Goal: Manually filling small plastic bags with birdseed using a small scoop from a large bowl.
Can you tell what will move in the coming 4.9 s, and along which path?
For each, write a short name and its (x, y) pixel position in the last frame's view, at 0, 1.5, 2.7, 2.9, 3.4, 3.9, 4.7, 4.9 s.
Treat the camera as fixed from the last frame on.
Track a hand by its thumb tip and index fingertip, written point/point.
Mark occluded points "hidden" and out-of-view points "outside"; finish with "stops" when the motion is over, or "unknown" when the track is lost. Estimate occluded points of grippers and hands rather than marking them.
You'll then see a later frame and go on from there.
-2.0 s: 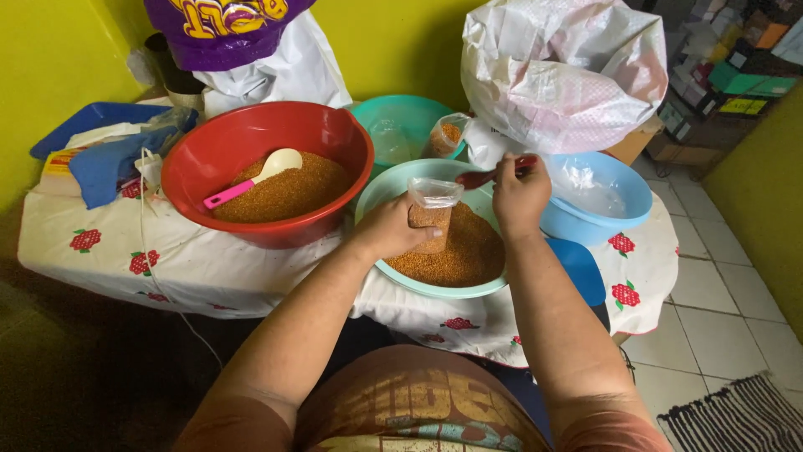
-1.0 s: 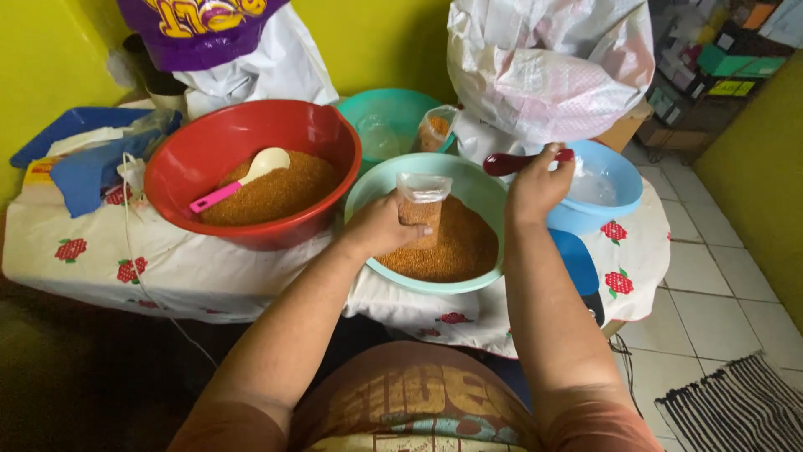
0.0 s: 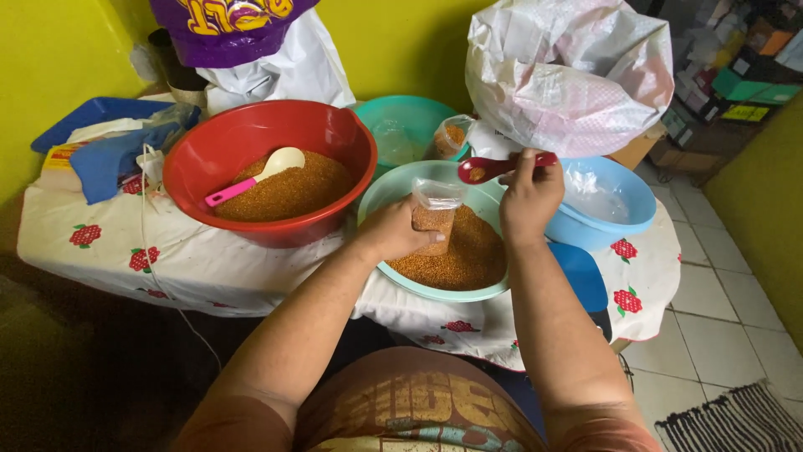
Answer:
dark red plastic scoop: (504, 164) (497, 167) (493, 168) (475, 204) (488, 194) (486, 164) (461, 226) (460, 224)
left hand: (442, 236)/(421, 203) (445, 235)/(420, 203) (440, 240)/(421, 199) (442, 247)/(419, 204) (439, 245)/(418, 205) (441, 242)/(417, 206) (446, 171)/(458, 158) (440, 184)/(450, 184)
right hand: (534, 152)/(523, 158) (516, 152)/(512, 158) (513, 155)/(509, 161) (480, 180)/(480, 183) (498, 169)/(496, 180) (505, 147)/(504, 153) (453, 209)/(452, 205) (452, 209)/(449, 206)

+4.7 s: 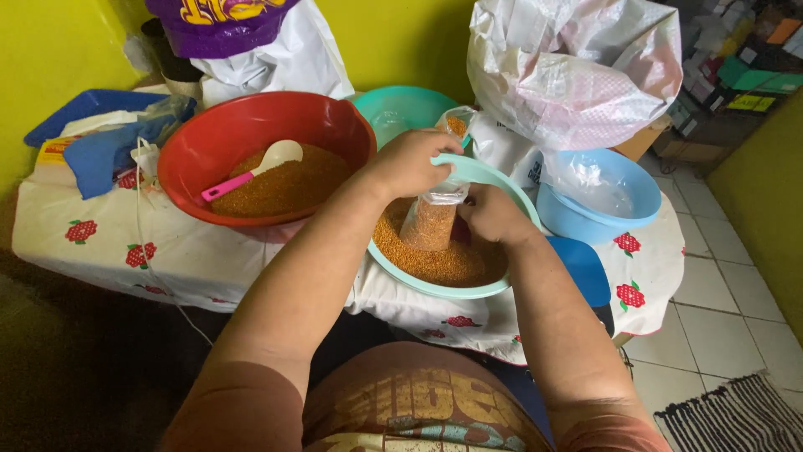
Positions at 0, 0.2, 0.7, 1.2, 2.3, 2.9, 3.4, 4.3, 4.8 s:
dark red plastic scoop: (463, 221) (462, 220) (464, 217) (465, 217) (471, 211) (485, 185) (498, 163) (505, 160) (466, 217)
left hand: (448, 165)/(461, 152) (442, 179)/(452, 178) (446, 180)/(460, 174) (421, 192)/(432, 194) (449, 239)/(425, 192) (443, 245)/(429, 202) (445, 242)/(427, 204) (450, 235)/(428, 198) (447, 233)/(430, 207)
right hand: (455, 203)/(454, 200) (454, 204)/(451, 201) (458, 201)/(460, 205) (458, 203)/(459, 205) (470, 195)/(474, 197) (499, 165)/(497, 170) (519, 159)/(515, 158) (531, 153)/(522, 155) (470, 197)/(471, 198)

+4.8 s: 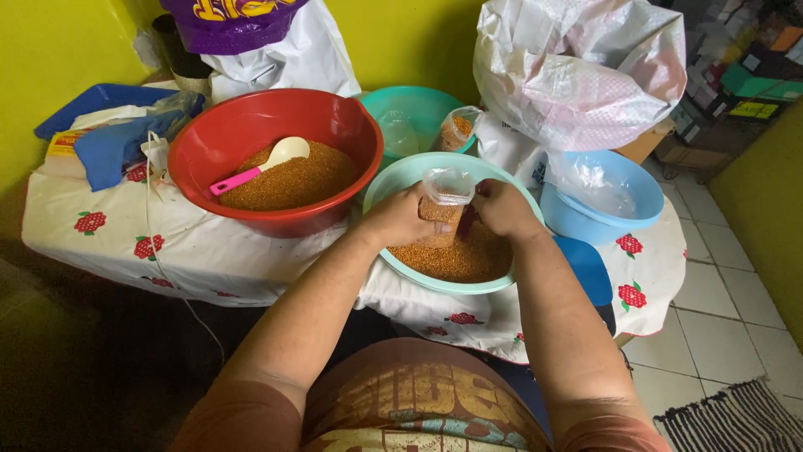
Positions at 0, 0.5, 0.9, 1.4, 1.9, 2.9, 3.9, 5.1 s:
dark red plastic scoop: (469, 213) (509, 160) (483, 193) (496, 179) (504, 158) (508, 174) (472, 216) (515, 162)
right hand: (473, 194)/(475, 195) (534, 153)/(527, 154) (490, 173)/(492, 178) (508, 161)/(501, 168) (523, 154)/(519, 153) (528, 154)/(525, 159) (461, 201)/(469, 205) (525, 153)/(522, 152)

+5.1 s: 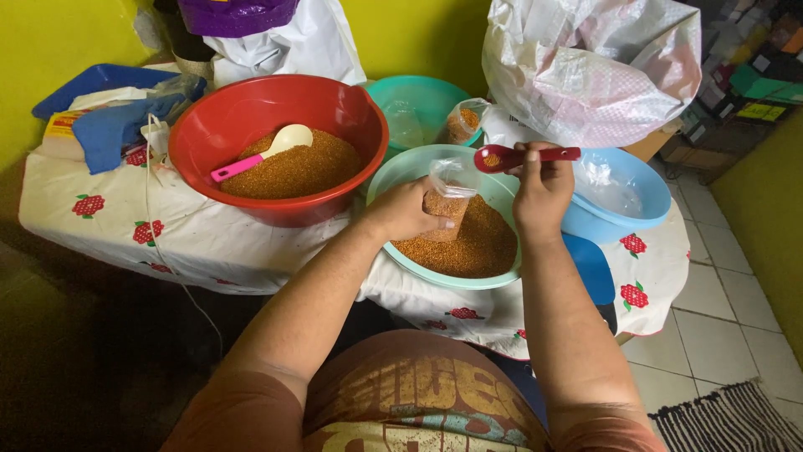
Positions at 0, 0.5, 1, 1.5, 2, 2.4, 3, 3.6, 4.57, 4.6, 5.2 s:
dark red plastic scoop: (523, 157) (484, 198) (502, 179) (510, 161) (476, 216) (504, 184) (509, 144) (561, 161) (491, 197) (492, 194) (502, 156)
right hand: (534, 148)/(531, 147) (484, 187)/(483, 191) (506, 166)/(500, 175) (514, 154)/(514, 153) (461, 204)/(467, 207) (506, 167)/(505, 175) (515, 130)/(512, 134) (580, 150)/(580, 149) (488, 179)/(492, 183) (491, 176)/(494, 180) (513, 146)/(510, 147)

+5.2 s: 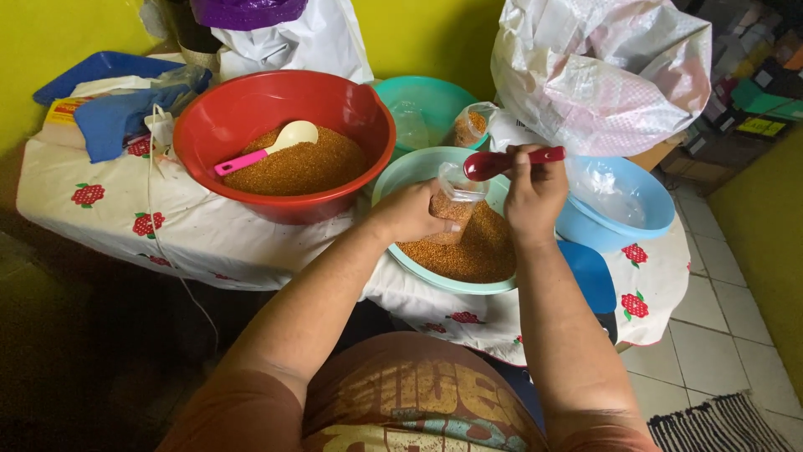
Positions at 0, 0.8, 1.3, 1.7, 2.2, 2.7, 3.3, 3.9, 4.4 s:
dark red plastic scoop: (511, 161) (554, 169) (481, 220) (512, 187) (528, 144) (492, 187) (507, 181) (504, 172) (494, 182)
right hand: (522, 152)/(519, 152) (576, 158)/(586, 152) (478, 198)/(485, 205) (522, 164)/(517, 172) (548, 126)/(542, 128) (493, 165)/(497, 175) (515, 160)/(513, 163) (511, 152)/(509, 155) (495, 162)/(498, 168)

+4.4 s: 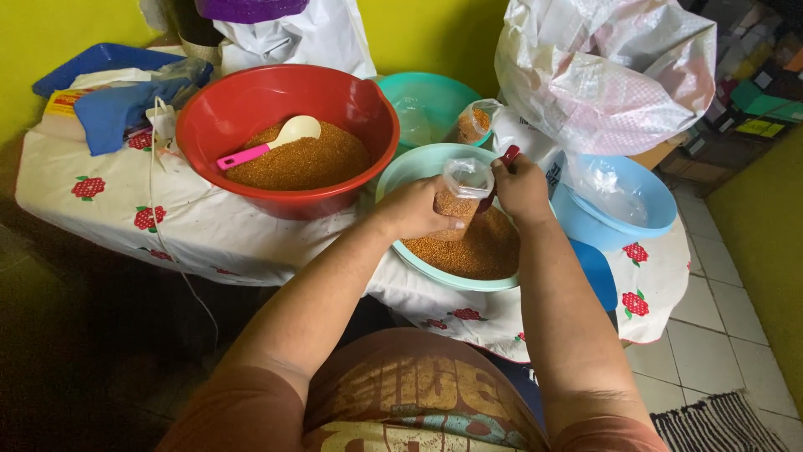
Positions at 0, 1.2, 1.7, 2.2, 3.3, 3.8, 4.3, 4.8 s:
dark red plastic scoop: (496, 180) (494, 191) (487, 205) (540, 157) (501, 188) (533, 153) (482, 215) (541, 157)
right hand: (497, 160)/(499, 166) (499, 169)/(503, 175) (482, 180)/(489, 190) (571, 139)/(561, 146) (509, 157)/(506, 163) (558, 138)/(550, 141) (473, 186)/(479, 194) (571, 138)/(564, 146)

